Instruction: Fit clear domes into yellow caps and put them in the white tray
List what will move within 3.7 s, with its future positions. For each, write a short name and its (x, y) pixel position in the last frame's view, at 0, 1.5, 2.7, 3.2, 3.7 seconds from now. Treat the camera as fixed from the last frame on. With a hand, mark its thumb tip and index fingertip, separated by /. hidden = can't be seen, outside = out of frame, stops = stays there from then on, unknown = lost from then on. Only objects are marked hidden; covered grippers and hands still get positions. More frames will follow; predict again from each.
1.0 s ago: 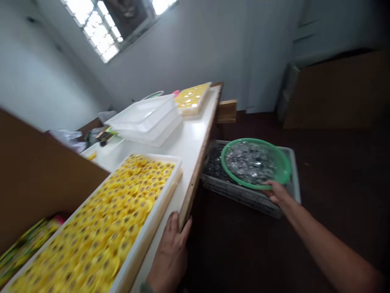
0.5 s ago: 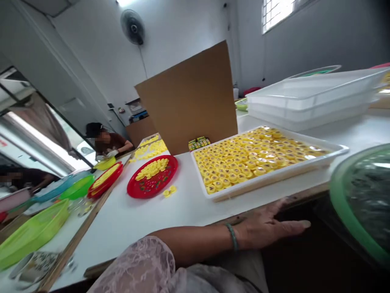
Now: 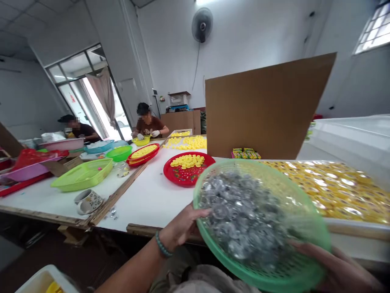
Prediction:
green plastic basket of clear domes: (259, 221) (143, 180) stops
handful of clear domes: hidden (150, 179) (204, 220) (207, 223) (209, 226)
left hand: (213, 214)/(214, 204) (150, 182)/(150, 175) (198, 219)/(202, 202) (199, 205)/(203, 199) (204, 200)/(209, 198)
right hand: (271, 233)/(268, 226) (150, 182)/(148, 174) (210, 221)/(203, 205) (212, 203)/(203, 201) (211, 205)/(207, 204)

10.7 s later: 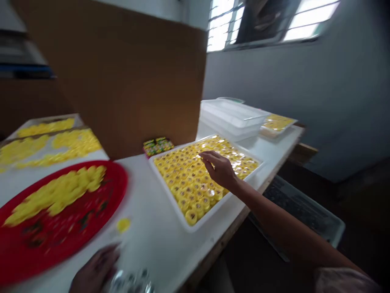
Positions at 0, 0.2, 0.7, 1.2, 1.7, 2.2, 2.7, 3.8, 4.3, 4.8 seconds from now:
yellow cap: (124, 225) (124, 225) (124, 225) (122, 225) (109, 245) (100, 265) (97, 265) (103, 264) (94, 272) outside
clear dome: hidden hidden hidden hidden hidden hidden hidden (136, 250) (123, 253) (108, 258)
left hand: (121, 247)/(118, 244) (114, 255)/(116, 248) (106, 250)/(111, 246) (102, 247)/(108, 245) (95, 248)/(103, 240) (97, 274)/(111, 245) (104, 265)/(108, 253) (112, 265)/(114, 245) (112, 266)/(113, 248) (101, 263)/(109, 256)
right hand: (205, 163)/(198, 157) (154, 240)/(145, 243) (119, 248)/(114, 241) (119, 232)/(116, 226) (112, 249)/(109, 243) (131, 264)/(123, 262) (119, 240)/(114, 247) (146, 270)/(136, 270) (143, 246)/(133, 247) (103, 262)/(107, 254)

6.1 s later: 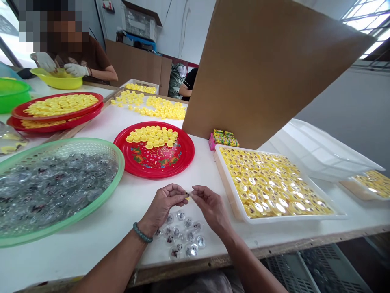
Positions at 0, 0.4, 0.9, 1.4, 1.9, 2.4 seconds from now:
left hand: (186, 195)/(184, 191) (188, 195)/(186, 192) (186, 192)/(185, 190) (178, 196)/(183, 187) (181, 195)/(184, 195) (187, 194)/(187, 194)
right hand: (193, 195)/(191, 188) (192, 193)/(190, 194) (188, 197)/(183, 184) (191, 196)/(189, 189) (191, 196)/(184, 194) (190, 199)/(188, 199)

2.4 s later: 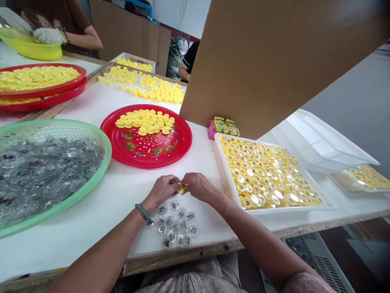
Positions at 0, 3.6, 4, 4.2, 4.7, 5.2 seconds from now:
right hand: (185, 190)/(183, 190) (320, 173)/(317, 164) (262, 213)/(252, 205) (216, 204)/(210, 199) (176, 159)/(173, 156) (158, 124)/(159, 118)

